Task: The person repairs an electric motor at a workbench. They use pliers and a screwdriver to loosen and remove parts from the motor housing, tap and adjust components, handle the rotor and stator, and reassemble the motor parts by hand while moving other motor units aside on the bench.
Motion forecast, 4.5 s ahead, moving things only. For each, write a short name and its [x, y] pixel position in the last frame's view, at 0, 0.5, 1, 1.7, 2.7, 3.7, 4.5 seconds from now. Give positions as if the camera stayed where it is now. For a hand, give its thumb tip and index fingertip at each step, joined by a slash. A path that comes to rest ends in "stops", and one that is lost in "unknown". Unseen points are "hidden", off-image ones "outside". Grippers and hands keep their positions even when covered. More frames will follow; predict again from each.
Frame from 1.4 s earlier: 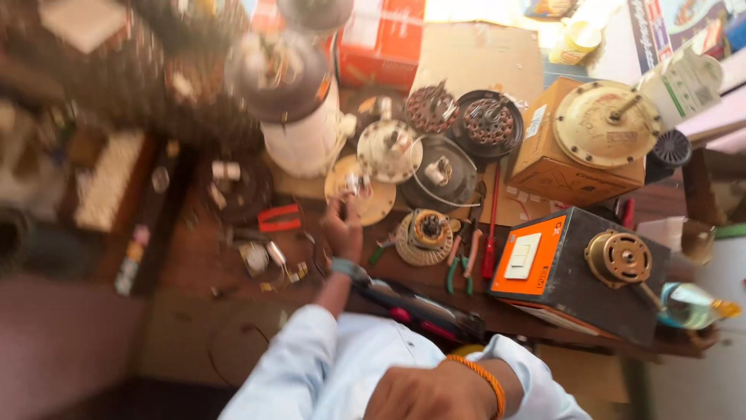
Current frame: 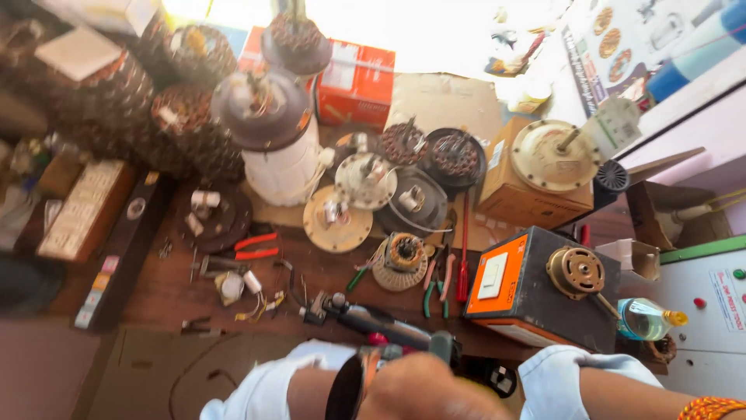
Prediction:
left hand: outside [392, 192]/[416, 209] [355, 194]/[373, 210] [360, 193]/[368, 209] [391, 219]/[393, 225] [412, 249]/[397, 238] [406, 257]/[412, 239]

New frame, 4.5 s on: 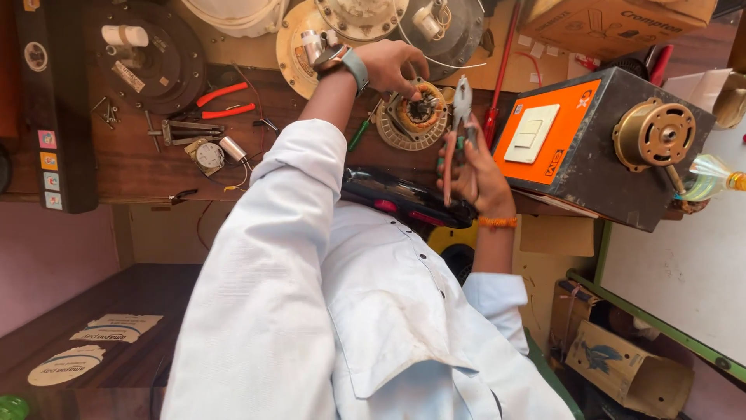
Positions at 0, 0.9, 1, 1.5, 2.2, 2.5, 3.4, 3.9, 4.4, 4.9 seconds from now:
pliers with pinkish-brown and black handles: [458, 131] [486, 156] [485, 156] [473, 159] [507, 189] [482, 176] [467, 132] [460, 131] [480, 149] [488, 196]
left hand: [416, 101]/[425, 72] [477, 38]/[480, 27] [491, 72]/[496, 64] [468, 51]/[463, 51] [317, 118]/[321, 112] [338, 102]/[335, 96] [428, 97]/[435, 72] [425, 99]/[432, 73] [431, 92]/[435, 66] [437, 94]/[468, 70]
right hand: [469, 136]/[468, 113] [486, 192]/[471, 168] [485, 195]/[468, 169] [469, 197]/[461, 165] [494, 215]/[500, 188] [493, 188]/[479, 173] [463, 150]/[479, 119] [457, 149]/[476, 119] [485, 163]/[494, 135] [500, 206]/[503, 183]

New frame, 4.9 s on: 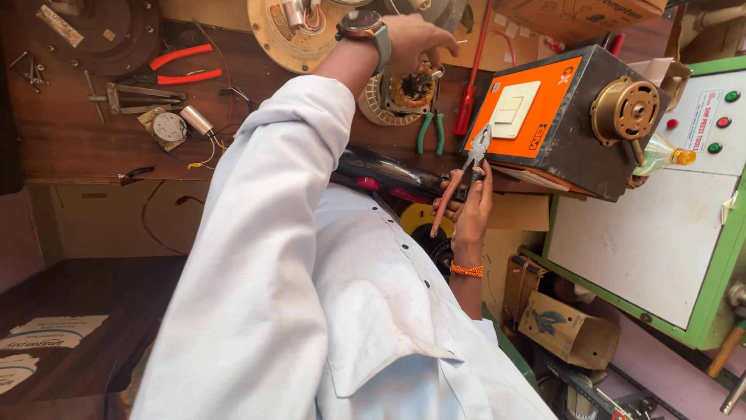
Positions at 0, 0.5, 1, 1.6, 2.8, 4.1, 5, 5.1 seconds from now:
pliers with pinkish-brown and black handles: [467, 171] [466, 84] [447, 83] [452, 81] [424, 117] stops
open motor with copper windings and shaft: [402, 93] [410, 86] stops
left hand: [419, 67]/[451, 43] [405, 74]/[369, 34] [407, 77]/[365, 24] [406, 79]/[364, 27] [411, 103]/[401, 36] [427, 117]/[428, 56] [425, 117]/[420, 57] [425, 115]/[418, 58]
right hand: [481, 180]/[482, 158] [479, 99]/[482, 69] [457, 103]/[463, 72] [464, 95]/[465, 66] [443, 77]/[449, 68] [445, 80]/[462, 77] [436, 84]/[460, 79] [437, 85]/[454, 74]

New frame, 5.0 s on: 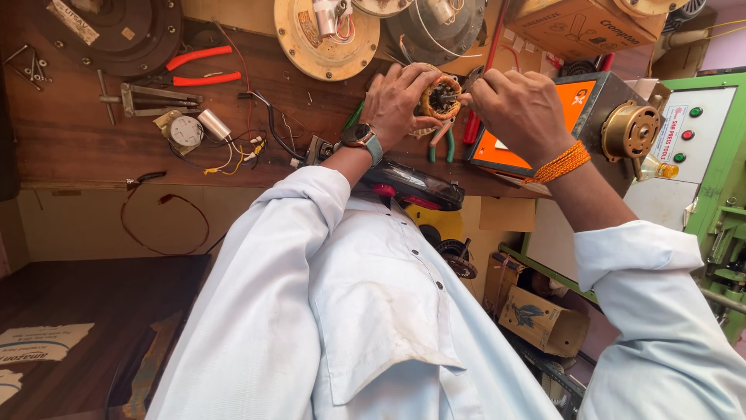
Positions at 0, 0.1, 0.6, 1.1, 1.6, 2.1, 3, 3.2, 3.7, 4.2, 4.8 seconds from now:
open motor with copper windings and shaft: [435, 98] [436, 96] [435, 96] [432, 97] [430, 96] [432, 96] [420, 101] stops
left hand: [441, 127]/[441, 71] [441, 126]/[439, 72] [446, 125]/[434, 73] [446, 126]/[432, 74] [445, 125]/[430, 72] [444, 127]/[428, 74] [369, 60]/[360, 72] [375, 73]/[362, 88] [341, 93]/[329, 110] [353, 94]/[340, 110] [298, 88]/[288, 109]
right hand: [462, 100]/[485, 96] [464, 102]/[480, 92] [462, 103]/[487, 98] [466, 97]/[477, 97] [463, 101]/[471, 94] [463, 106]/[494, 116] [509, 136]/[506, 134] [458, 100]/[464, 85] [444, 100]/[444, 85] [450, 94]/[457, 85] [393, 120]/[391, 105]

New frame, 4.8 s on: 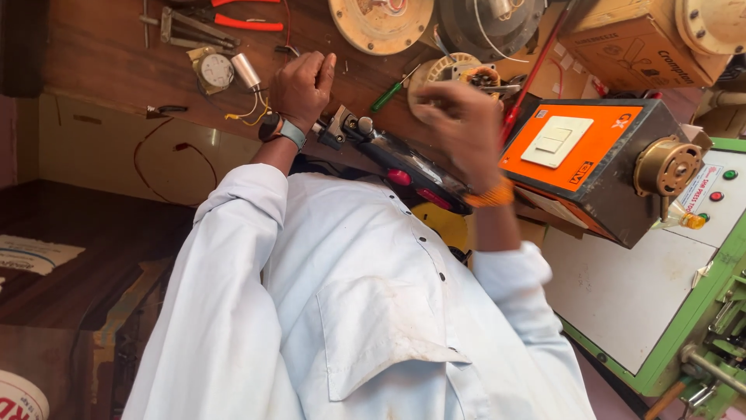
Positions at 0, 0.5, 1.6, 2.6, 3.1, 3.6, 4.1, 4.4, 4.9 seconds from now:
brass-coloured motor end cover: [669, 168] [669, 168] [669, 168] [513, 86] [505, 93] [538, 90] [512, 102] [468, 97] [428, 47]
left hand: [335, 52]/[321, 71] [304, 73]/[298, 91] [393, 57]/[379, 72] [406, 45]/[394, 61] [409, 50]/[395, 69] [454, 7]/[459, 41] [476, 58]/[533, 42] [434, 31]/[503, 52] outside/[455, 12]
right hand: [425, 102]/[427, 86] [358, 75]/[357, 51] [734, 216]/[734, 205] [474, 94]/[553, 61] [463, 98]/[552, 68] [492, 97]/[582, 68] [552, 111]/[502, 89] [505, 103]/[494, 85] [496, 163]/[491, 160]

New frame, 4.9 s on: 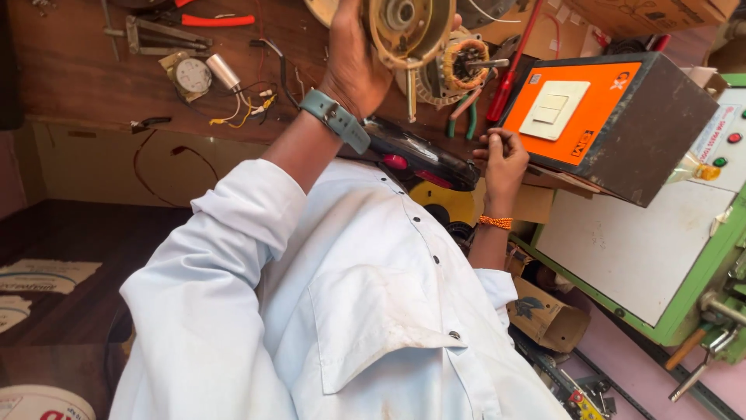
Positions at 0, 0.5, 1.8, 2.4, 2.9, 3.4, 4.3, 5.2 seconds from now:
brass-coloured motor end cover: [409, 23] [288, 23] outside outside [366, 16] [375, 16] outside outside
green-handled screwdriver: [373, 81] [366, 88] [293, 33] [319, 15] [374, 52] [338, 54] outside [477, 103]
left hand: outside [215, 0]/outside outside outside outside outside outside outside
right hand: [497, 133]/[491, 130] [380, 93]/[366, 72] [321, 16]/outside outside [407, 20]/outside [373, 12]/[366, 0] outside [519, 95]/[503, 82]

